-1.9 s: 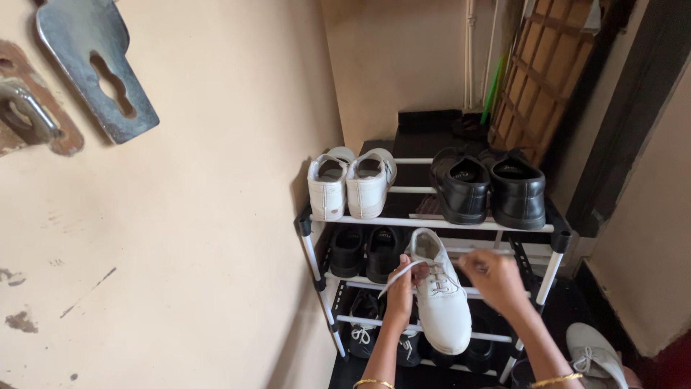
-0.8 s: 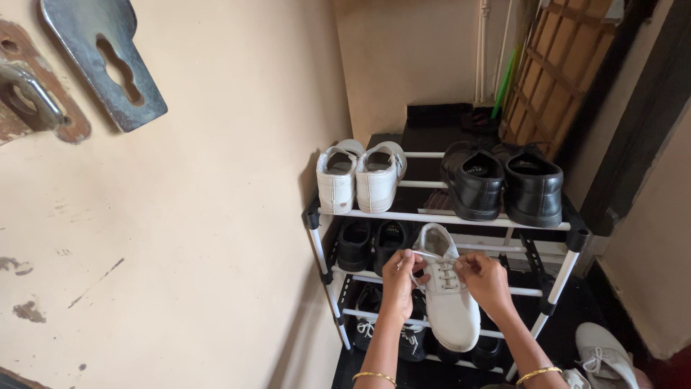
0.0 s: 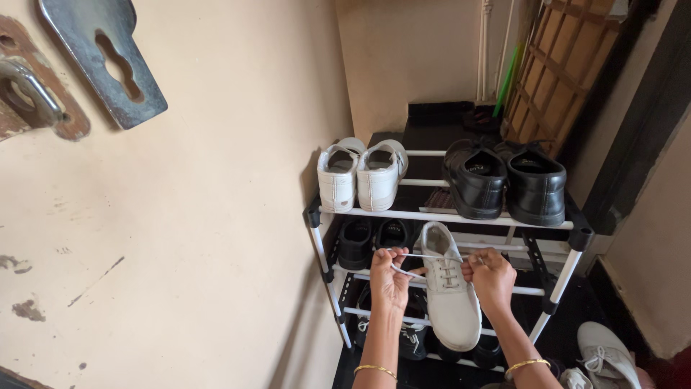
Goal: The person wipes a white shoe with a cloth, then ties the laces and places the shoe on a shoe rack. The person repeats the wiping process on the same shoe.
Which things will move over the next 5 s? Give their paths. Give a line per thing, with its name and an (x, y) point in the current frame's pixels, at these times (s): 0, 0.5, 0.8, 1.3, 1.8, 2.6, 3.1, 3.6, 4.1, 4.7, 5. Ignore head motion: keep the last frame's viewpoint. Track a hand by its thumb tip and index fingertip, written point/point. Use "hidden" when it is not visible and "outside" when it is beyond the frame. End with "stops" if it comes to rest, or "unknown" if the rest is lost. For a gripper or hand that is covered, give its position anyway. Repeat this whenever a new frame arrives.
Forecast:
white lace-up shoe: (450, 287) (450, 289) (449, 289) (458, 287) (460, 281) (461, 278) (460, 280) (465, 281) (468, 283) (469, 288) (467, 281)
left hand: (389, 248)/(389, 255) (392, 249)/(394, 265) (441, 275)/(426, 270) (432, 260)/(431, 259) (445, 259)/(442, 262) (440, 261)/(441, 268) (428, 265)/(429, 273) (440, 248)/(449, 258) (471, 261)/(469, 248) (446, 259)/(461, 271) (449, 254)/(469, 267)
right hand: (473, 257)/(469, 257) (472, 258)/(469, 258) (469, 258)/(467, 258) (480, 253)/(476, 256) (491, 253)/(484, 255) (490, 267)/(485, 272) (489, 265)/(487, 266) (492, 259)/(488, 250) (480, 263)/(481, 255) (441, 259)/(436, 252) (474, 263)/(469, 254)

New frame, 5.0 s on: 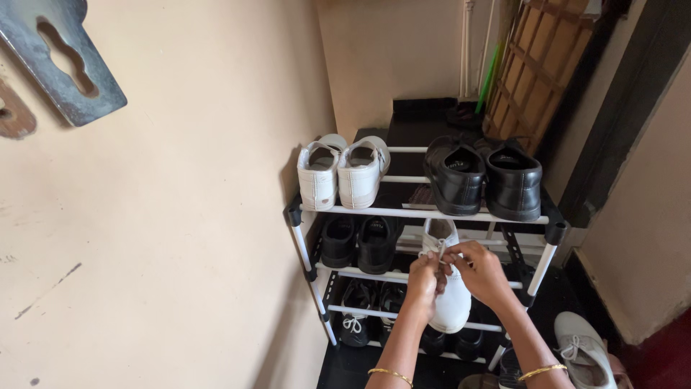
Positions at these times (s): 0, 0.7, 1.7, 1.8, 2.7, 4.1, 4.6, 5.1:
left hand: (432, 250)/(450, 262) (429, 255)/(435, 257) (442, 269)/(435, 282) (431, 256)/(430, 265) (427, 261)/(443, 244) (439, 246)/(442, 247) (440, 243)/(442, 248) (434, 254)/(438, 249)
right hand: (456, 258)/(451, 249) (466, 245)/(464, 242) (458, 241)/(452, 233) (461, 248)/(460, 242) (443, 252)/(445, 251) (441, 257)/(445, 256) (439, 259)/(444, 254) (462, 247)/(455, 249)

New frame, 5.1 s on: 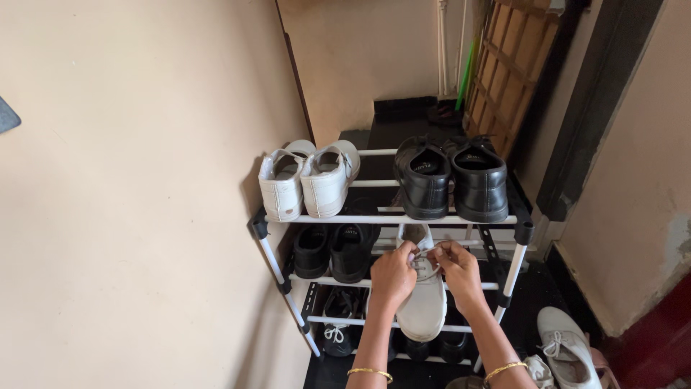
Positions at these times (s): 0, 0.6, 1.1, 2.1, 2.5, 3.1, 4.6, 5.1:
left hand: (409, 258)/(414, 252) (406, 270)/(415, 256) (412, 263)/(416, 253) (411, 252)/(415, 243) (412, 252)/(416, 245) stops
right hand: (438, 249)/(432, 251) (446, 252)/(445, 252) (452, 242)/(443, 240) (430, 246)/(424, 242) (425, 249)/(427, 236) (430, 263)/(431, 257) (424, 258)/(426, 254) (422, 259)/(424, 254)

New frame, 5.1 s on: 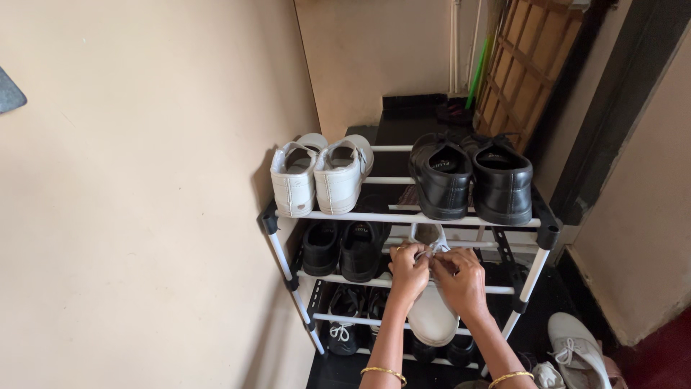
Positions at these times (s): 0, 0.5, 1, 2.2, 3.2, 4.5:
right hand: (436, 263)/(438, 258) (438, 261)/(443, 255) (438, 263)/(440, 254) (436, 262)/(438, 260) (459, 256)/(457, 253) (448, 267)/(450, 261)

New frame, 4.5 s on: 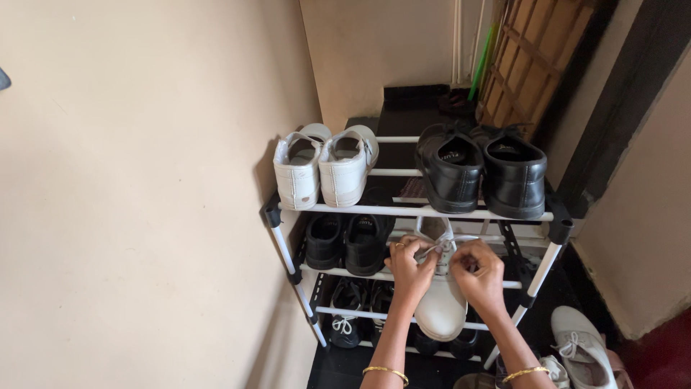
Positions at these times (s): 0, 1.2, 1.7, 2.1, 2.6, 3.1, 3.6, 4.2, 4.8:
left hand: (441, 251)/(436, 252) (439, 251)/(435, 250) (438, 251)/(434, 251) (438, 253)/(436, 251) (437, 252)/(435, 251) (436, 259)/(435, 246) (436, 268)/(440, 258) (440, 263)/(444, 261) (434, 253)/(440, 244)
right hand: (454, 263)/(456, 256) (457, 249)/(457, 239) (451, 247)/(447, 241) (450, 249)/(452, 243) (457, 245)/(449, 244) (449, 248)/(448, 243) stops

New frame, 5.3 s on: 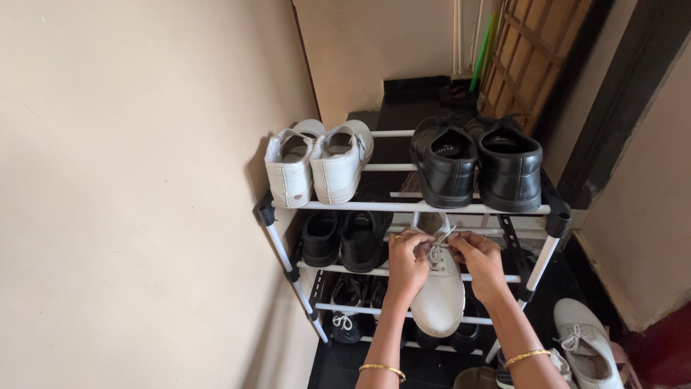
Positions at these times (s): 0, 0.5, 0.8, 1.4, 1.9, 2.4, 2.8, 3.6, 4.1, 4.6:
left hand: (426, 247)/(434, 239) (442, 253)/(437, 242) (429, 252)/(433, 235) (407, 274)/(408, 270) (419, 261)/(420, 268) (430, 250)/(422, 219) (424, 248)/(431, 244) (431, 255)/(432, 250) (415, 260)/(435, 251) (434, 247)/(442, 239)
right hand: (454, 238)/(450, 239) (462, 245)/(463, 228) (445, 251)/(434, 230) (446, 245)/(443, 236) (447, 247)/(446, 237) (449, 252)/(443, 241) (447, 253)/(443, 243) (444, 256)/(443, 242) (444, 256)/(449, 247) (446, 256)/(451, 248)

